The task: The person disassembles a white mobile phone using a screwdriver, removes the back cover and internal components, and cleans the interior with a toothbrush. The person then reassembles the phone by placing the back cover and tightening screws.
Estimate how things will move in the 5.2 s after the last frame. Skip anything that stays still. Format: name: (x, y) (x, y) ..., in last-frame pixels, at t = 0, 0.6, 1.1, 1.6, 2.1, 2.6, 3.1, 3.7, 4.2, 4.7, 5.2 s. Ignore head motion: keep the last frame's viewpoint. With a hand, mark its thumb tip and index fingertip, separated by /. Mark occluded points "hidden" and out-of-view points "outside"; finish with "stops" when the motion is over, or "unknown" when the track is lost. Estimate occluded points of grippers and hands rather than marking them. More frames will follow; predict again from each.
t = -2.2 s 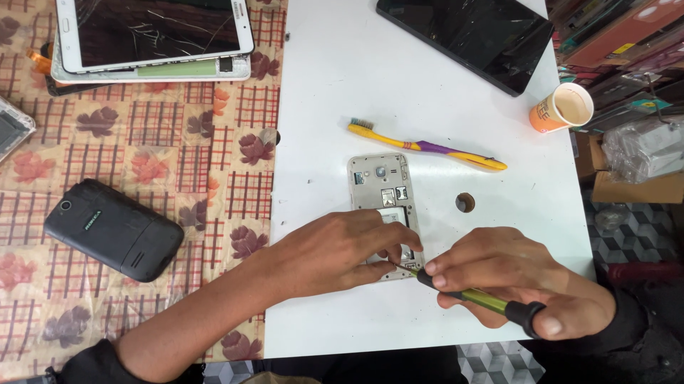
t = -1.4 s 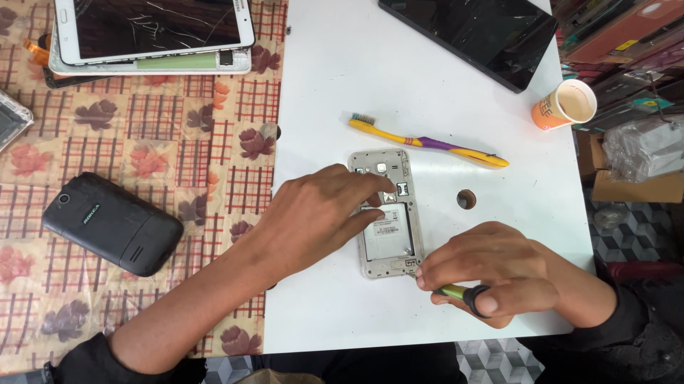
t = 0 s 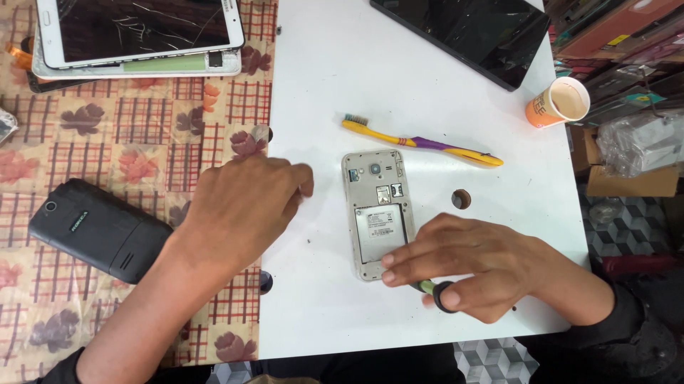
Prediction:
green and black screwdriver: (424, 286) (423, 286) (428, 282) (419, 280) (421, 280) (422, 289) (425, 290) (418, 287) (420, 280) (493, 295) (484, 315)
left hand: (292, 193)/(299, 192) (257, 209)/(249, 218) (285, 202)/(288, 196) (351, 221)/(366, 212) (349, 227)/(370, 212) (376, 249)/(386, 235) (377, 256)/(390, 230) (380, 246)/(389, 238) (377, 260)/(393, 237) (385, 253)/(396, 227) (387, 256)/(401, 231)
right hand: (434, 302)/(446, 296) (425, 307)/(438, 288) (416, 296)/(434, 280) (414, 293)/(425, 286) (407, 293)/(409, 275) (426, 304)/(433, 298) (406, 304)/(435, 295) (420, 293)/(420, 286) (404, 293)/(429, 281) (591, 332)/(479, 275) (450, 308)/(469, 286)

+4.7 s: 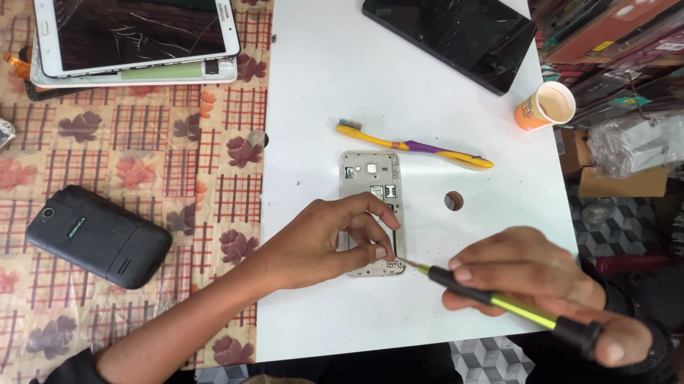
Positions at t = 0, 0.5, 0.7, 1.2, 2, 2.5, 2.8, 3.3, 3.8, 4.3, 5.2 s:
green and black screwdriver: (486, 297) (478, 317) (478, 320) (475, 303) (438, 278) (426, 283) (435, 287) (456, 282) (480, 303) (452, 282) (428, 278)
left hand: (380, 257)/(391, 231) (382, 260)/(396, 235) (383, 260)/(394, 236) (389, 258)/(403, 226) (365, 220)/(368, 212) (317, 207)/(316, 177) (340, 230)/(349, 203) (390, 269)/(392, 261) (392, 261)/(400, 257) (380, 217)/(377, 212) (311, 238)/(321, 217)
right hand: (580, 331)/(472, 277) (445, 310)/(463, 288) (438, 309)/(457, 291) (576, 347)/(457, 287) (421, 275)/(450, 268) (428, 277)/(441, 283) (428, 285)/(446, 293) (472, 301)/(436, 277) (566, 334)/(474, 303) (439, 283)/(466, 279) (439, 288)/(438, 283)

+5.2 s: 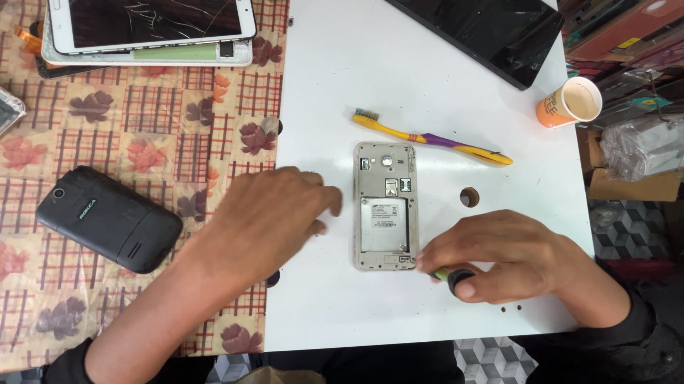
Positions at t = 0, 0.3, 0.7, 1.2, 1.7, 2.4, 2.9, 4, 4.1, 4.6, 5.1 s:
green and black screwdriver: (441, 274) (443, 279) (447, 267) (446, 275) (444, 261) (443, 271) (438, 263) (437, 264) (447, 271) (478, 281) (486, 292)
left hand: (320, 229)/(330, 208) (301, 225)/(295, 233) (284, 211)/(310, 212) (294, 227)/(285, 231) (303, 230)/(298, 233) (370, 246)/(377, 240) (372, 246)/(372, 241) (375, 243)/(378, 240) (383, 247)/(390, 234) (393, 259)/(415, 227) (395, 256)/(416, 227)
right hand: (451, 285)/(453, 280) (449, 276)/(449, 277) (428, 275)/(451, 258) (442, 301)/(464, 276) (424, 270)/(441, 256) (416, 290)/(444, 270) (436, 276)/(445, 256) (433, 268)/(418, 257) (434, 282)/(418, 269) (535, 296)/(435, 276) (553, 318)/(446, 284)

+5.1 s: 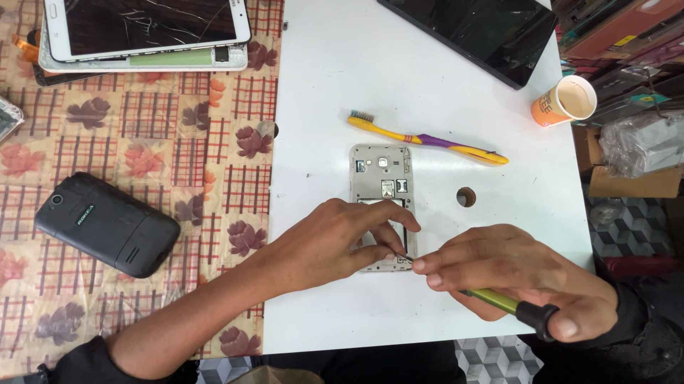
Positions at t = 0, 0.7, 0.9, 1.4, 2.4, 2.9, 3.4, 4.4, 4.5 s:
green and black screwdriver: (479, 292) (467, 296) (439, 296) (421, 291) (411, 315) (406, 319) (408, 324) (407, 324) (407, 314)
white phone with exposed back: (383, 208) (383, 208) (384, 209) (383, 207) (392, 232) stops
left hand: (390, 257)/(411, 228) (391, 258)/(412, 226) (375, 228)/(385, 205) (368, 233)/(380, 209) (380, 252)/(384, 210) stops
right hand: (544, 318)/(440, 285) (534, 328)/(429, 286) (494, 313)/(408, 287) (466, 299)/(394, 282) (431, 339)/(423, 326) (435, 342)/(392, 319) (438, 357)/(414, 335) (417, 347)/(432, 344) (401, 333)/(420, 328)

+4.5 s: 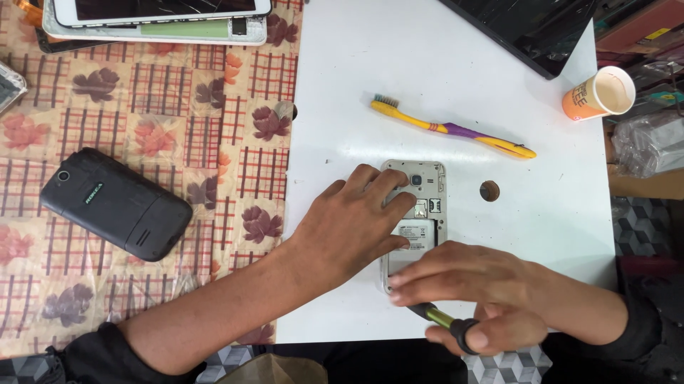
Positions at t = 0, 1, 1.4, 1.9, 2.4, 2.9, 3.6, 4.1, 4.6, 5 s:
green and black screwdriver: (434, 314) (430, 313) (429, 316) (439, 303) (509, 214) (519, 216) (510, 264) (510, 266) stops
left hand: (401, 246)/(406, 202) (400, 245)/(404, 203) (398, 245)/(404, 201) (397, 244)/(404, 202) (317, 151)/(311, 145) (336, 178)/(350, 177) (413, 238)/(429, 182) (411, 234)/(427, 175) (413, 237)/(433, 182) (410, 236)/(431, 179)
right hand: (425, 332)/(451, 330) (453, 340)/(417, 304) (466, 330)/(408, 298) (479, 318)/(417, 288) (478, 232)/(485, 207) (459, 223)/(562, 215) (566, 286)/(467, 248) (595, 296)/(472, 248) (599, 309)/(472, 253) (598, 302)/(469, 251)

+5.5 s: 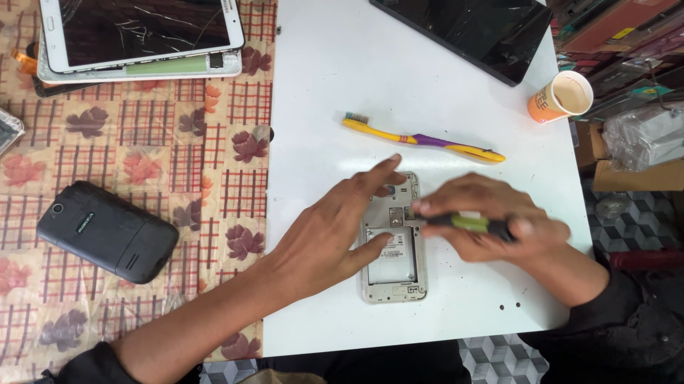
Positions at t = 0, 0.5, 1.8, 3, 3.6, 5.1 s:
green and black screwdriver: (460, 221) (447, 199) (437, 193) (432, 206) (437, 191) (458, 206)
white phone with exposed back: (392, 236) (395, 236) (397, 236) (402, 249) (404, 247) (392, 250)
left hand: (387, 240)/(394, 155) (377, 220)/(379, 150) (379, 235)/(376, 169) (385, 243)/(379, 177) (385, 239)/(381, 176) (372, 243)/(369, 187)
right hand: (424, 240)/(473, 203) (415, 209)/(462, 181) (413, 209)/(452, 176) (409, 220)/(452, 194) (421, 204)/(465, 172) (432, 215)/(492, 195)

